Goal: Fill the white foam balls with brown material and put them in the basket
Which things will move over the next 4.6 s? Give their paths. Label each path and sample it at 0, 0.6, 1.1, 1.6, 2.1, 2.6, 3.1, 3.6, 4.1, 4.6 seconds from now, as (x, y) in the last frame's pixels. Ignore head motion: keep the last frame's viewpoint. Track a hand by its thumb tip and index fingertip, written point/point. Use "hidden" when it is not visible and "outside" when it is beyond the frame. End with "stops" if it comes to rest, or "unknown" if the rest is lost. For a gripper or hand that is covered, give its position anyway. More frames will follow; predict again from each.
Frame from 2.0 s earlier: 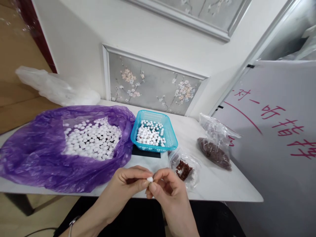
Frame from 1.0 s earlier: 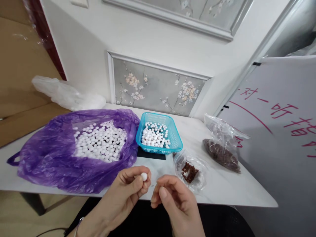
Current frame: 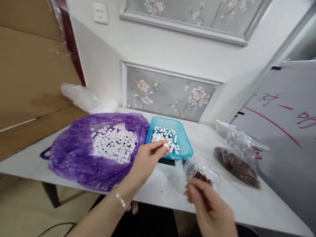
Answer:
white foam ball: hidden hidden hidden (177, 165) (193, 177) (192, 185) (193, 186) (192, 186) (190, 186) (185, 177)
left hand: (167, 147)/(169, 141) (129, 156)/(133, 158) (134, 156)/(136, 160) (181, 169)/(179, 162) (197, 179)/(196, 177) (196, 188)/(196, 184) (197, 189)/(194, 185) (196, 190)/(195, 188) (195, 189)/(194, 186) (189, 181)/(189, 178)
right hand: (191, 187)/(187, 184) (194, 180)/(190, 185) (197, 175)/(191, 175) (202, 173)/(198, 176) (204, 184)/(202, 186) (203, 186)/(200, 196) (206, 189)/(202, 197) (204, 188)/(199, 197) (199, 184)/(196, 187) (193, 188)/(187, 180)

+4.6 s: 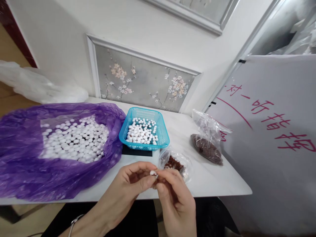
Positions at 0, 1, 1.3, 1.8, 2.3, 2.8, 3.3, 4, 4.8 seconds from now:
white foam ball: (153, 173) (144, 165) (141, 134) hidden hidden hidden hidden hidden hidden
white foam ball: hidden hidden hidden hidden hidden (131, 155) (159, 170) (153, 168) (151, 175)
left hand: (157, 177)/(158, 173) (147, 166)/(146, 161) (142, 137)/(143, 134) (102, 133)/(110, 131) (96, 151)/(104, 151) (132, 157)/(133, 154) (161, 171)/(161, 170) (154, 167)/(156, 166) (155, 175)/(156, 176)
right hand: (162, 183)/(155, 176) (188, 178)/(183, 171) (173, 169)/(165, 170) (162, 169)/(160, 177) (169, 170)/(166, 171) (172, 168)/(171, 179) (173, 172)/(175, 174) (161, 181)/(163, 173) (161, 178)/(157, 182)

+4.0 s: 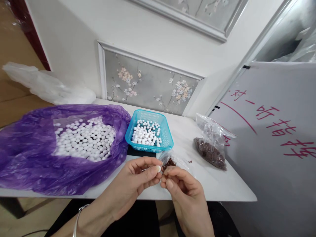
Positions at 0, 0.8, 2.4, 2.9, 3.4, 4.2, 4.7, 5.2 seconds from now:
white foam ball: (160, 168) (158, 174) (149, 171) (148, 168) hidden hidden hidden hidden
white foam ball: hidden hidden hidden hidden hidden hidden (146, 162) (161, 168)
left hand: (161, 167)/(162, 166) (162, 174)/(162, 175) (153, 176)/(150, 170) (152, 176)/(149, 166) (143, 124)/(139, 111) (98, 156)/(105, 155) (148, 161)/(148, 160) (163, 169)/(164, 166)
right hand: (167, 180)/(168, 173) (167, 178)/(163, 181) unknown

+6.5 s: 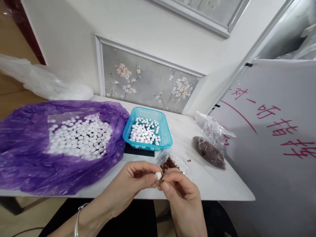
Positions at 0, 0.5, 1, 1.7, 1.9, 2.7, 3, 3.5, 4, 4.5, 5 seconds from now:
white foam ball: (159, 175) (158, 178) (159, 174) (154, 175) (153, 175) (151, 172) (146, 149) hidden hidden hidden hidden
white foam ball: hidden hidden hidden hidden hidden hidden hidden hidden hidden (151, 168) (163, 172)
left hand: (161, 176)/(161, 174) (161, 181)/(162, 179) (159, 175)/(163, 173) (157, 180)/(158, 175) (155, 179)/(156, 174) (154, 176)/(155, 172) (148, 149)/(149, 146) (118, 135)/(127, 133) unknown
right hand: (162, 183)/(164, 184) (161, 184)/(163, 186) (160, 184)/(163, 183) (170, 182)/(162, 183) (169, 183)/(162, 184) (168, 186)/(160, 188) (182, 172)/(175, 168) (167, 171)/(164, 178) (171, 167)/(166, 169) (177, 169)/(174, 169) (178, 174)/(177, 175)

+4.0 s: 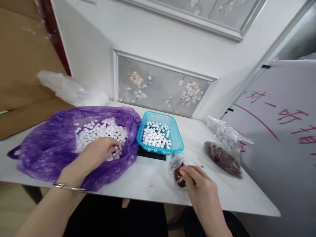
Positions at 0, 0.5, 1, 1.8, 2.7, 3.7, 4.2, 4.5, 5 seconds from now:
white foam ball: hidden (168, 169) (180, 174) (178, 176) (179, 179) (168, 172) hidden hidden hidden
right hand: (185, 170)/(180, 172) (193, 172)/(188, 172) (194, 177)/(193, 178) (188, 183)/(184, 186) (187, 183)/(182, 189) (182, 192)/(177, 190) unknown

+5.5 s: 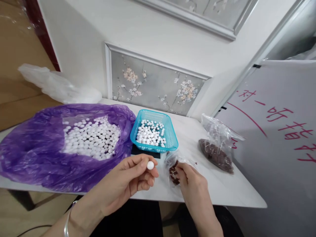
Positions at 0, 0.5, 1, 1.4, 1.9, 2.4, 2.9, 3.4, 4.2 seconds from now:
white foam ball: (151, 165) (170, 173) (173, 170) (177, 172) (176, 173) (176, 175) (171, 168) (165, 167) hidden
left hand: (152, 160)/(156, 165) (173, 173)/(172, 173) (176, 169)/(175, 167) (181, 172)/(181, 170) (178, 175)/(180, 171) (175, 177)/(181, 175) (169, 166)/(173, 164) (170, 170)/(167, 166) (109, 125)/(110, 121)
right hand: (180, 168)/(174, 171) (184, 172)/(179, 173) (187, 173)/(185, 174) (184, 177)/(182, 180) (181, 179)/(179, 183) (181, 178)/(178, 184) (188, 177)/(185, 172) (183, 184)/(178, 180) (176, 176)/(169, 180)

